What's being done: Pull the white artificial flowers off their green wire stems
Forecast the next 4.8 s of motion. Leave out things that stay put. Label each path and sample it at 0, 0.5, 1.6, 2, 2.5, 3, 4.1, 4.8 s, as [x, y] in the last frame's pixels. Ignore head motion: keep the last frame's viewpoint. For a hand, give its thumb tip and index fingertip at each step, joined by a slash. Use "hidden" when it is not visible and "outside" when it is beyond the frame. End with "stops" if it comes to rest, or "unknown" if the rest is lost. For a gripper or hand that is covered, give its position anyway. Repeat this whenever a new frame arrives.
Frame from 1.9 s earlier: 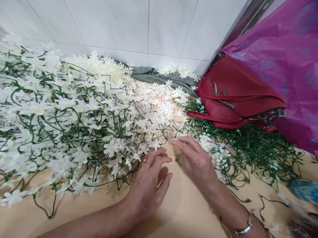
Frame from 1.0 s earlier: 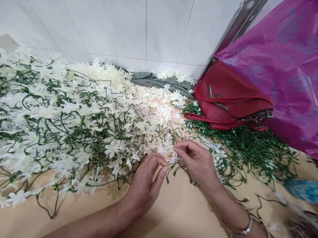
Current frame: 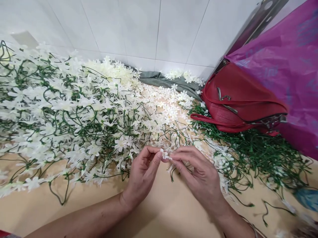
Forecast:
small white artificial flower: [164, 155] [171, 157] [198, 140] [186, 148] [181, 156] [175, 158] [173, 161] [172, 157]
left hand: [162, 152]/[163, 157] [167, 161]/[170, 160] [173, 177]/[180, 180] [166, 163]/[173, 160] [162, 158]/[172, 152] [166, 160]/[171, 157] [167, 162]/[170, 165] [165, 159]/[168, 163]
right hand: [174, 159]/[170, 159] [172, 159]/[177, 153] [197, 140]/[201, 143] [187, 145]/[186, 145] [180, 155]/[180, 154] [174, 157]/[176, 159] [171, 158]/[174, 162] [173, 154]/[173, 153]

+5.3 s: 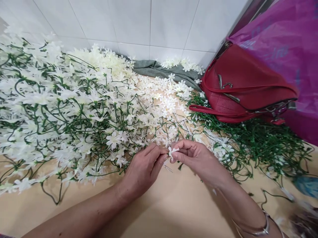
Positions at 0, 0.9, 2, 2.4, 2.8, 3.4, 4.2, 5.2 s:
small white artificial flower: [171, 153] [169, 156] [175, 202] stops
small white artificial flower: hidden hidden hidden hidden [162, 147] [157, 144] [175, 139] [182, 145]
left hand: [165, 156]/[168, 159] [164, 156]/[166, 160] [166, 181]/[174, 172] [163, 160]/[167, 162] [155, 151]/[153, 153] [153, 144]/[154, 147] [173, 138]/[170, 141] [179, 144]/[180, 148]
right hand: [170, 154]/[174, 153] [169, 157]/[173, 160] [210, 139]/[207, 141] [169, 157]/[176, 159] [182, 148]/[181, 149] [186, 141]/[186, 146] [196, 140]/[200, 142] [184, 150]/[186, 157]

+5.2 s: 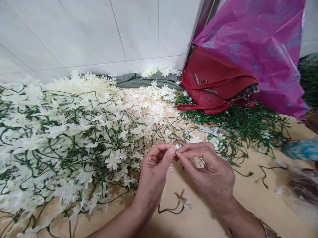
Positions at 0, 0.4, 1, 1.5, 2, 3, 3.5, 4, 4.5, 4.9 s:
small white artificial flower: [187, 203] [187, 203] [187, 203] [184, 201] [181, 198] [175, 199] [178, 193] [169, 197] [169, 201] [175, 196]
forked green wire stem: [166, 210] [166, 210] [164, 211] [167, 166] [163, 194] [161, 197] [163, 191] [161, 196] [161, 198] [164, 196]
small white artificial flower: [177, 148] [178, 149] [180, 148] [180, 153] [171, 165] [163, 167] [166, 166] [166, 166] [165, 168] [166, 165]
left hand: [174, 148]/[176, 151] [174, 149]/[177, 150] [159, 189]/[163, 188] [167, 173]/[166, 169] [163, 166]/[164, 167] [161, 167]/[163, 172] [162, 169]/[163, 168] [161, 168]/[163, 170] [161, 169]/[163, 172] [160, 171]/[161, 169]
right hand: [180, 152]/[183, 159] [181, 149]/[180, 151] [181, 149]/[182, 151] [181, 150]/[180, 152] [171, 163]/[175, 166] [162, 163]/[166, 170] [166, 164]/[167, 161] [165, 166]/[169, 168] [164, 166]/[168, 169] [167, 159]/[170, 158]

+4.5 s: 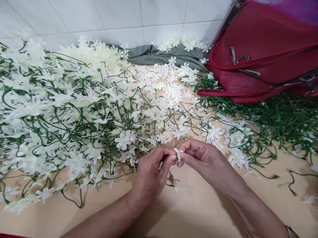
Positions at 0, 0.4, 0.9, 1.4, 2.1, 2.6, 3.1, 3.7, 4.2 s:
small white artificial flower: [177, 188] [187, 187] hidden hidden hidden hidden hidden hidden hidden
left hand: [173, 157]/[175, 159] [172, 158]/[174, 156] [154, 167]/[169, 163] [172, 160]/[182, 156] [151, 166]/[152, 148] [218, 201]/[221, 183] [187, 143]/[190, 122] [179, 126]/[176, 134] [178, 125]/[178, 129]
right hand: [177, 153]/[181, 158] [183, 147]/[185, 146] [188, 136]/[185, 132] [185, 157]/[180, 163] [193, 126]/[190, 133] [195, 121]/[194, 126] [199, 100]/[202, 105] [182, 103]/[181, 104] [187, 97]/[182, 99]

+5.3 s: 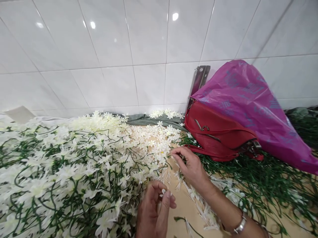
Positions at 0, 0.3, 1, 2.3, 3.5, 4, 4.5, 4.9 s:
small white artificial flower: [164, 193] [162, 194] [163, 199] [162, 194] hidden hidden [153, 187] [143, 183]
left hand: [166, 188]/[165, 192] [163, 187]/[157, 171] [166, 188]/[164, 173] [164, 185]/[160, 173] [185, 218]/[198, 210] [175, 203]/[185, 205] [153, 188]/[152, 187] [142, 182]/[143, 182]
right hand: [175, 153]/[172, 156] [166, 161]/[164, 158] [157, 171]/[155, 181] [172, 156]/[173, 161] [173, 159]/[167, 159] [172, 160]/[172, 167] [168, 164]/[170, 166] [164, 180]/[166, 178]

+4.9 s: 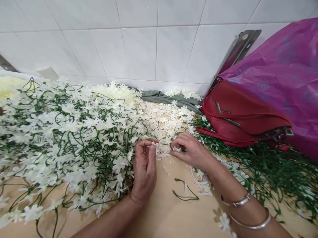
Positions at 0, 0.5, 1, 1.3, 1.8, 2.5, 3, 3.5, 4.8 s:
small white artificial flower: [153, 145] [157, 145] [163, 154] [161, 154] [163, 146] [162, 144] [165, 146] [164, 147] [167, 145]
left hand: [153, 144]/[153, 145] [157, 144]/[152, 140] [163, 153]/[161, 134] [160, 152]/[160, 136] [160, 145]/[158, 145] [162, 145]/[160, 147] [160, 147]/[162, 144] stops
right hand: [171, 150]/[173, 149] [172, 139]/[176, 140] [170, 143]/[166, 135] [168, 145]/[160, 137] [167, 145]/[170, 142] [166, 146]/[167, 149] [169, 144]/[168, 145] [166, 148]/[165, 149] [174, 141]/[171, 142]

